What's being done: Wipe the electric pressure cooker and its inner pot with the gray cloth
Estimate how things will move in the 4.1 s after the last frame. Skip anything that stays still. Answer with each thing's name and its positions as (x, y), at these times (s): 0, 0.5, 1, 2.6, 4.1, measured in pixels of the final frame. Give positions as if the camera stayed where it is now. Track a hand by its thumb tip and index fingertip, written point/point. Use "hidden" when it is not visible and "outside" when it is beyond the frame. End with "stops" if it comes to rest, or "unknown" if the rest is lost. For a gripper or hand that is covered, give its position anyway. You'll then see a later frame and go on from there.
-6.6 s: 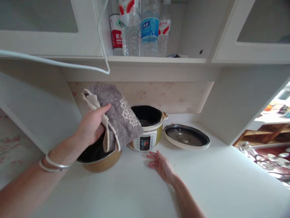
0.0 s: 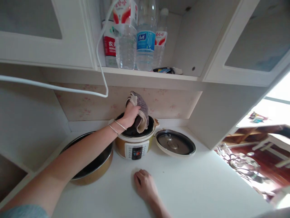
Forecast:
gray patterned cloth: (140, 113) (178, 163) (168, 197) (164, 185) (164, 185)
black and gold inner pot: (89, 160) (89, 160) (89, 160) (92, 115) (133, 124)
left hand: (142, 106)/(140, 99) (169, 155)/(170, 141) (158, 183)/(159, 175) unknown
right hand: (136, 175)/(135, 180) outside outside (122, 119)/(120, 113) (151, 123)/(149, 124)

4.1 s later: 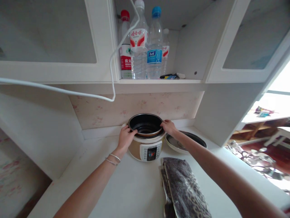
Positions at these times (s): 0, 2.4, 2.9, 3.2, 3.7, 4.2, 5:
black and gold inner pot: (146, 126) (136, 125) (136, 125) hidden hidden hidden hidden
white and brown cooker lid: (188, 142) (183, 136) (159, 119) (147, 125) stops
right hand: (162, 125)/(159, 126) (187, 122)/(187, 125) (154, 103)/(158, 106) (139, 111)/(145, 110) (138, 112)/(142, 112) (139, 113)/(143, 112) (141, 112)/(142, 111)

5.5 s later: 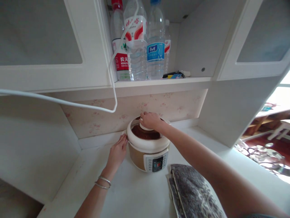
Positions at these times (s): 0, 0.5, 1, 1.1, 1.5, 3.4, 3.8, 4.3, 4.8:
gray patterned cloth: (193, 193) (193, 193) (193, 193) (193, 193) (193, 202) (155, 125) (160, 133) (143, 135) (139, 135)
left hand: (126, 141)/(128, 135) (126, 141)/(127, 135) (125, 141)/(127, 135) (125, 142)/(127, 135) (126, 142)/(127, 136) (126, 141)/(128, 136) (126, 142)/(128, 136) (125, 142)/(126, 136) (140, 126)/(134, 119)
right hand: (140, 119)/(142, 117) (140, 121)/(141, 118) (140, 124)/(138, 117) (145, 127)/(143, 121) (183, 197)/(182, 179) (151, 115)/(149, 116) (155, 127)/(155, 119) (126, 139)/(128, 130) (160, 126)/(153, 130)

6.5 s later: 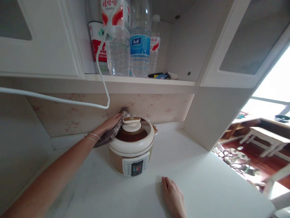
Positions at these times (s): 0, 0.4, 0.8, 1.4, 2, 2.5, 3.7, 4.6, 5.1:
gray patterned cloth: hidden (113, 138) (124, 129) (132, 131) (128, 174) (135, 145) (147, 164) (126, 170) (129, 165)

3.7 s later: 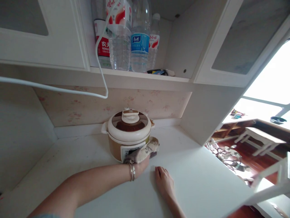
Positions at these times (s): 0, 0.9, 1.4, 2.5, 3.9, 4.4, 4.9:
gray patterned cloth: (143, 152) (124, 156) (127, 152) (143, 173) hidden hidden (194, 189)
white and brown cooker lid: (130, 124) (130, 124) (130, 124) (130, 124) (130, 124) (143, 123) (170, 123)
gold and white pressure cooker body: (128, 148) (128, 148) (128, 148) (128, 148) (129, 146) (142, 144) (166, 142)
left hand: (159, 164)/(166, 157) (110, 152)/(118, 162) (120, 159)/(130, 162) (150, 171)/(151, 168) (107, 136)/(111, 134) (121, 134)/(128, 132) (151, 132)/(152, 133)

